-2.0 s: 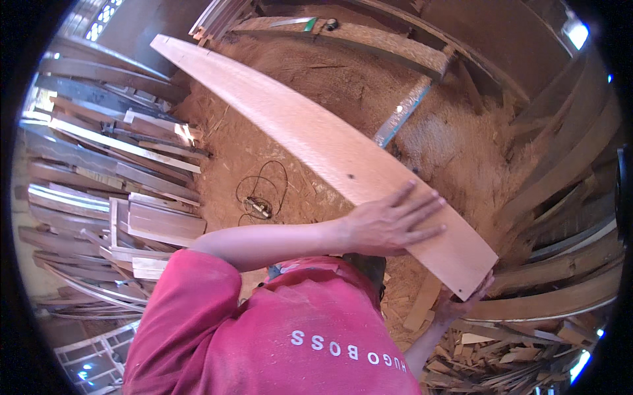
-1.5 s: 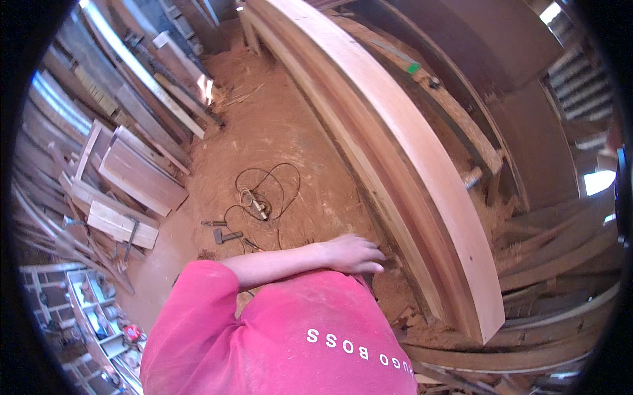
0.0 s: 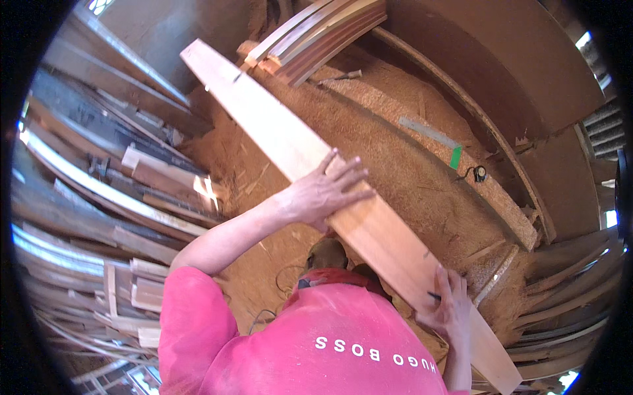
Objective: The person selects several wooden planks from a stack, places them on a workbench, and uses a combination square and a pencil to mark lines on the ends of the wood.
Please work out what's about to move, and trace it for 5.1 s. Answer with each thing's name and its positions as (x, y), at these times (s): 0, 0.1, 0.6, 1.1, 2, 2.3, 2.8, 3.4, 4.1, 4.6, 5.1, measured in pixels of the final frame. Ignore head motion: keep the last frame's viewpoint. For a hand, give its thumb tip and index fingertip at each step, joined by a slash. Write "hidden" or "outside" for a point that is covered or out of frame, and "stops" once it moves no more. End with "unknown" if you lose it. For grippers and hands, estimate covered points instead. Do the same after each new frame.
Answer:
long planed wooden plank: (351, 207) (344, 212) (400, 160) (387, 191) (399, 150) stops
long planed wooden plank: hidden hidden (384, 245) (384, 245) (384, 245) (384, 245) (384, 245) (384, 245) (348, 179) (358, 236) (365, 324)
black pen: (435, 296) (434, 299) (435, 247) (432, 211) (422, 304) (429, 296) (433, 290) (436, 293) (450, 293) (434, 328) (400, 383)
left hand: (327, 229)/(370, 191) (324, 224)/(374, 195) (378, 146)/(418, 133) (364, 152)/(398, 145) (316, 132)/(319, 114) (281, 194)/(279, 181) (362, 240)/(370, 192) (355, 253)/(391, 210) (371, 240)/(408, 203) (280, 200)/(298, 203) (284, 222)/(303, 231)
right hand: (422, 314)/(442, 268) (422, 318)/(440, 273) (464, 236)/(478, 192) (427, 228)/(441, 192) (403, 319)/(440, 276) (411, 316)/(447, 271) (419, 311)/(448, 268) (423, 314)/(451, 268) (442, 300)/(468, 265) (421, 336)/(454, 299) (413, 380)/(431, 366)

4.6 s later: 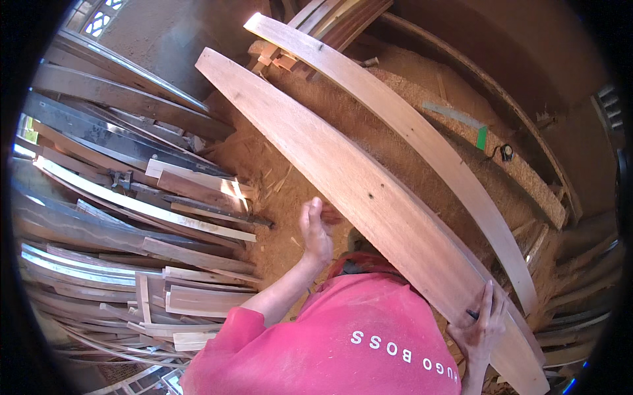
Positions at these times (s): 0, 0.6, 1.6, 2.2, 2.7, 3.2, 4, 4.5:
long planed wooden plank: (396, 225) (406, 314) (331, 293) (384, 362) (388, 361) (423, 338) (457, 303) (462, 278)
black pen: (473, 314) (440, 372) (396, 316) outside outside outside (502, 377) (516, 344)
left hand: (314, 195)/(332, 196) (321, 217)/(340, 225) (191, 288)/(230, 227) (326, 368)/(356, 326) (427, 360)/(409, 325) (456, 342)/(424, 316) (483, 300)/(451, 273) (476, 295)/(465, 256)
right hand: (460, 323)/(492, 283) (452, 368)/(470, 353) (385, 317)/(404, 307) outside unknown

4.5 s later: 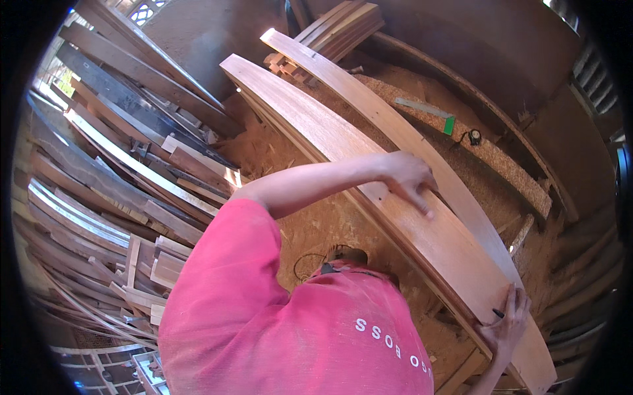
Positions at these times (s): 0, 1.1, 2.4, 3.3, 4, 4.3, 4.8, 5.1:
long planed wooden plank: (410, 141) (410, 141) (410, 141) (403, 178) (475, 214) (460, 222) (454, 241) (450, 243)
long planed wooden plank: (410, 209) (498, 297) (477, 272) (425, 242) (425, 242) (425, 242) (425, 242) hidden
black pen: (498, 314) (482, 329) (476, 332) (452, 361) (492, 255) (465, 265) (440, 276) (436, 275)
left hand: (424, 221)/(415, 193) (421, 244)/(467, 220) (418, 245)/(463, 222) (384, 141)/(421, 134) (374, 127)/(420, 121) (351, 142)/(401, 136) (387, 155)/(381, 149) (366, 165)/(388, 149)
right hand: (481, 325)/(515, 285) (494, 319)/(496, 334) (487, 320)/(491, 333) (465, 346)/(471, 355) (496, 242)/(530, 245) (473, 252)/(500, 254) (449, 266)/(470, 270) (443, 266)/(463, 270)

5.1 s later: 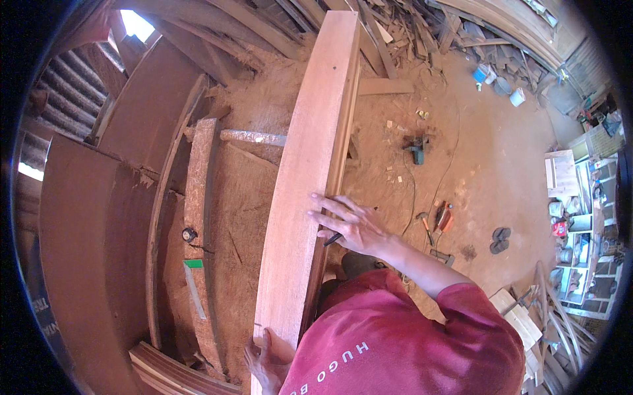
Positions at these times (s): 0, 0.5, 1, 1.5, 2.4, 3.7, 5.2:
long planed wooden plank: (295, 212) (289, 212) (286, 208) (285, 284) (285, 284) (260, 394) outside
black pen: (334, 239) (330, 245) (329, 245) (341, 234) hidden outside outside
left hand: (284, 350)/(257, 335) (295, 364)/(260, 334) (291, 365)/(260, 335) (305, 351)/(268, 330) outside outside outside
right hand: (322, 236)/(312, 215) (321, 238)/(308, 218) (319, 240)/(309, 218) (330, 231)/(320, 216) outside outside outside

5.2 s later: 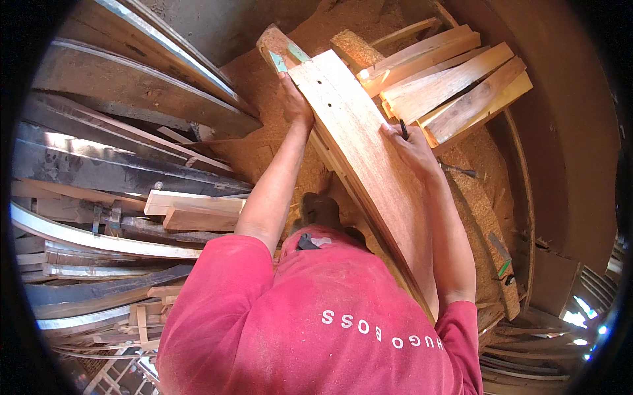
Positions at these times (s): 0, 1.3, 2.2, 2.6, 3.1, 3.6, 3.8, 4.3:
long planed wooden plank: (396, 202) (472, 351) (472, 351) (472, 351) (472, 351) (472, 351) (467, 353) (465, 356)
black pen: (404, 129) hidden (354, 364) (381, 390) outside outside stops
left hand: (281, 75)/(305, 72) (395, 380)/(408, 378) (463, 387)/(474, 383) (462, 388)/(478, 387) (467, 391)/(484, 380) (485, 385)/(478, 380) (481, 385)/(475, 381) (477, 389)/(474, 384)
right hand: (381, 130)/(386, 143) (362, 349)/(357, 350) (360, 361)/(355, 359) (387, 388)/(384, 385) outside outside stops

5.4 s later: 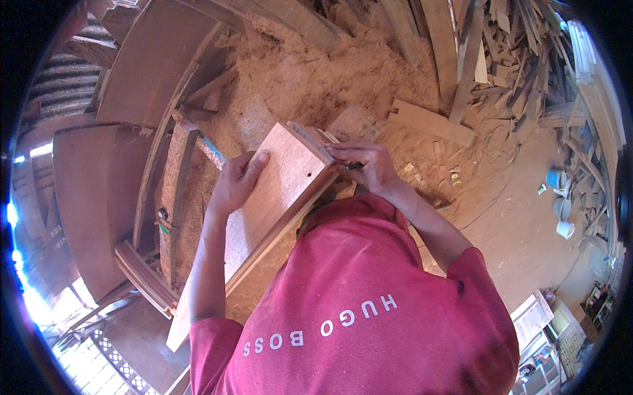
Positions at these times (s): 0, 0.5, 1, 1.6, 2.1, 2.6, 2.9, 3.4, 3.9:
long planed wooden plank: (252, 222) (255, 212) (259, 217) (257, 215) (239, 220) (226, 232) (227, 235) (243, 225) (243, 225)
black pen: (354, 166) (353, 178) (356, 176) (353, 175) (346, 188) (339, 198) (346, 189) (390, 180) (411, 175)
left hand: (268, 157)/(260, 167) (289, 212)/(250, 152) (288, 212)/(251, 155) (287, 213)/(252, 155) (284, 218)/(244, 158) (279, 221)/(235, 165) (280, 219)/(241, 163) (297, 209)/(247, 152) outside
right hand: (336, 170)/(329, 150) (333, 171)/(329, 158) (335, 173)/(330, 160) (336, 173)/(330, 162) (330, 180)/(325, 163) (330, 187)/(320, 172) (329, 182)/(322, 168) (424, 190)/(428, 187) (402, 179)/(409, 179)

